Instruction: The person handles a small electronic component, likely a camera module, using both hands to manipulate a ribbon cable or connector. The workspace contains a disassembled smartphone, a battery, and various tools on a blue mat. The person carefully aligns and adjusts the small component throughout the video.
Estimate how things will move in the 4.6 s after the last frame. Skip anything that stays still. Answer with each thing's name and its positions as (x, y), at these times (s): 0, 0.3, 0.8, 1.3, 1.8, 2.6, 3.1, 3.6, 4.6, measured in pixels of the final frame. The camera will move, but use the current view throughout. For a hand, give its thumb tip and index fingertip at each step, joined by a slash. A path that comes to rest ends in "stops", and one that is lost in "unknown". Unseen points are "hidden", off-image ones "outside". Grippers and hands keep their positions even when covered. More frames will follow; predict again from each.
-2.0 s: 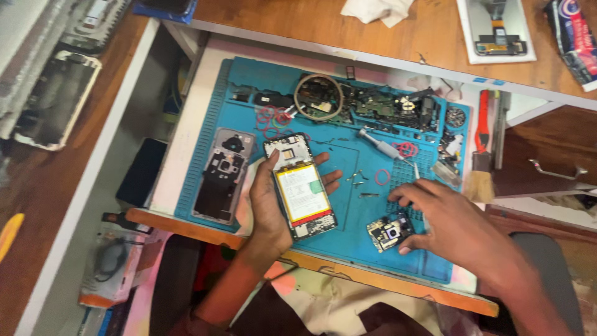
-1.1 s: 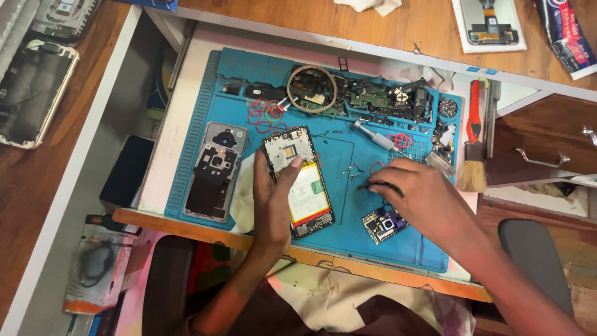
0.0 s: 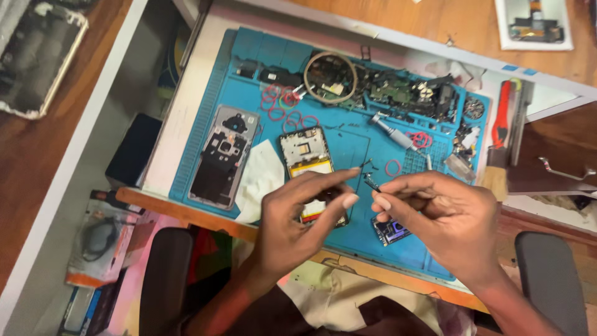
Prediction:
small black flex cable component: (372, 184) (366, 196) (361, 200) (360, 201) (363, 198) (362, 197) stops
left hand: (348, 203)/(352, 172) (352, 203)/(362, 180) (341, 198)/(350, 186) (337, 199)/(345, 185) (336, 200)/(346, 187) (337, 205)/(343, 189) (342, 207)/(342, 190) stops
right hand: (388, 202)/(385, 186) (386, 214)/(382, 193) (384, 213)/(377, 194) (378, 215)/(372, 195) (378, 208)/(374, 190) (380, 207)/(375, 191) (378, 205)/(375, 192) (376, 207)/(374, 194) (375, 210)/(372, 196)

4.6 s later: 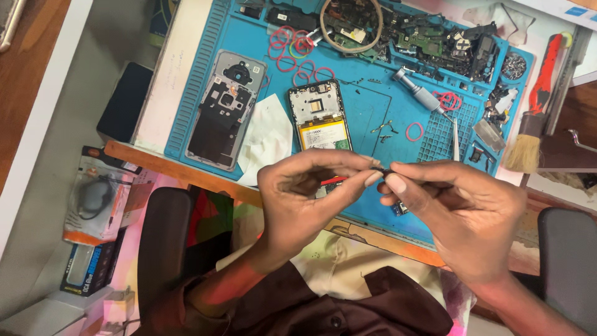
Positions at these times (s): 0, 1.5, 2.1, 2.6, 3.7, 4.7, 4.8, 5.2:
right hand: (401, 182)/(399, 167) (398, 177)/(392, 159) (397, 186)/(393, 169) (397, 182)/(392, 169) (401, 175)/(395, 164) (401, 177)/(394, 166) (402, 178)/(395, 167) (416, 171)/(404, 164)

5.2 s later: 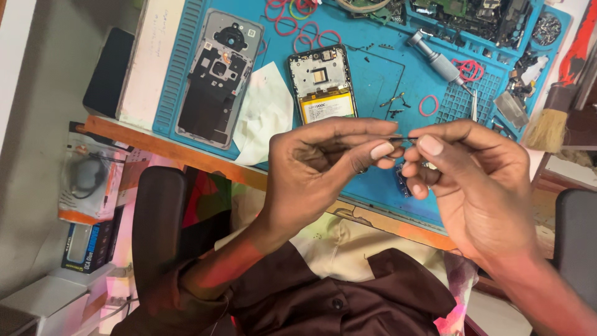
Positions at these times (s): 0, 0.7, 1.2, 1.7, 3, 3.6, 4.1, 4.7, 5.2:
small black flex cable component: (403, 138) (409, 134) (399, 136) (403, 149) (403, 151) (402, 155) (403, 152) (390, 164) (382, 194)
left hand: (376, 146)/(387, 121) (376, 147)/(385, 126) (377, 147)/(378, 117) (369, 146)/(376, 128) (371, 152)/(374, 146) (391, 174)/(396, 154) (385, 168)/(393, 141) (371, 156)/(375, 148) (372, 173)/(373, 177)
right hand: (437, 147)/(423, 139) (448, 144)/(437, 144) (429, 148)/(422, 137) (427, 158)/(428, 141) (427, 158)/(424, 145) (421, 157)/(428, 135) (424, 162)/(431, 141) (409, 175)/(416, 154) (399, 190)/(406, 174)

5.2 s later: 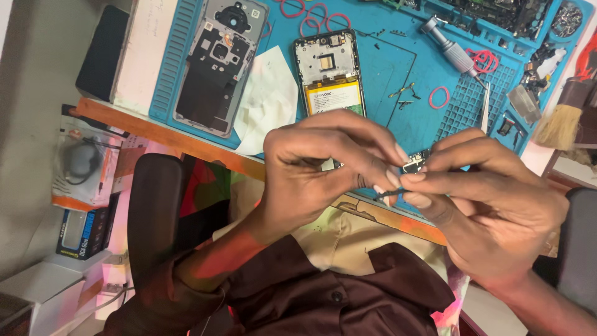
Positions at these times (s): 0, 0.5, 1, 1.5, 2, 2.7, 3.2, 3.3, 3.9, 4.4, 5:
small black flex cable component: (392, 193) (392, 206) (392, 218) (395, 222) (395, 229) (388, 223) (394, 208) (394, 208) (405, 175) (407, 178) (416, 167)
left hand: (383, 171)/(385, 175) (380, 203)/(386, 193) (389, 206)/(396, 200) (386, 209)/(390, 201) (387, 216)/(391, 211) (383, 208)/(388, 204) (389, 208)/(392, 206) (391, 217)/(391, 207) (368, 167)/(388, 158) (383, 182)/(390, 165) (387, 165)/(397, 151)
right hand: (410, 189)/(418, 172) (410, 190)/(412, 183) (406, 210)/(409, 206) (416, 206)/(409, 206) (416, 210)/(411, 206) (411, 207)/(399, 197) (421, 189)/(407, 172) (417, 204)/(398, 184) (435, 173)/(429, 162) (434, 183)/(429, 166) (436, 169)/(440, 148)

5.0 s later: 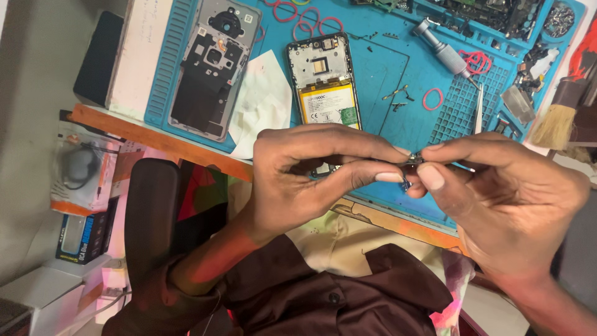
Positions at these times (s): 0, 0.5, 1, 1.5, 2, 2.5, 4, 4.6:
small black flex cable component: (409, 169) (409, 148) (409, 132) (414, 144) (414, 143) (412, 138) (406, 142) (404, 134)
left hand: (380, 167)/(390, 153) (380, 158)/(385, 144) (376, 149)/(384, 141) (375, 162)/(386, 160) (387, 172)/(393, 151) (384, 161)/(385, 144) (385, 157)/(394, 137) (372, 138)/(388, 123)
right hand: (430, 170)/(434, 149) (437, 162)/(429, 138) (448, 142)/(435, 140) (437, 145)/(430, 148) (434, 144)/(428, 141) (428, 145)/(417, 136) (425, 144)/(416, 143) (429, 139)/(420, 140)

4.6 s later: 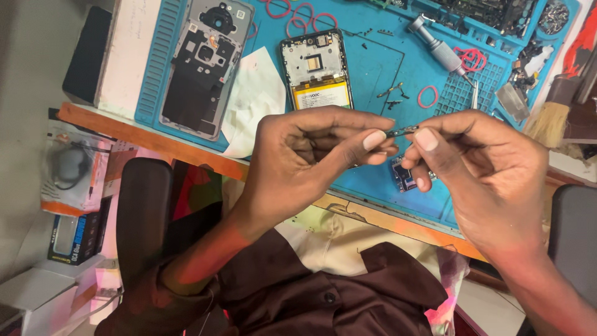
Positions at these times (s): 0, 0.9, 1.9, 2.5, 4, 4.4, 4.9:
small black flex cable component: (402, 132) (447, 110) (377, 181) (377, 180) (375, 181) (385, 173) (388, 165)
left hand: (370, 136)/(386, 121) (309, 84)/(315, 80) (374, 173)/(378, 167) (374, 180)/(379, 163) (372, 176)/(381, 158) (369, 170)/(373, 157) (372, 165)/(373, 153)
right hand: (427, 137)/(418, 138) (472, 108)/(467, 106) (390, 184)/(390, 177) (392, 184)/(390, 176) (389, 177)/(386, 171) (398, 166)/(393, 156) (405, 178)/(401, 152)

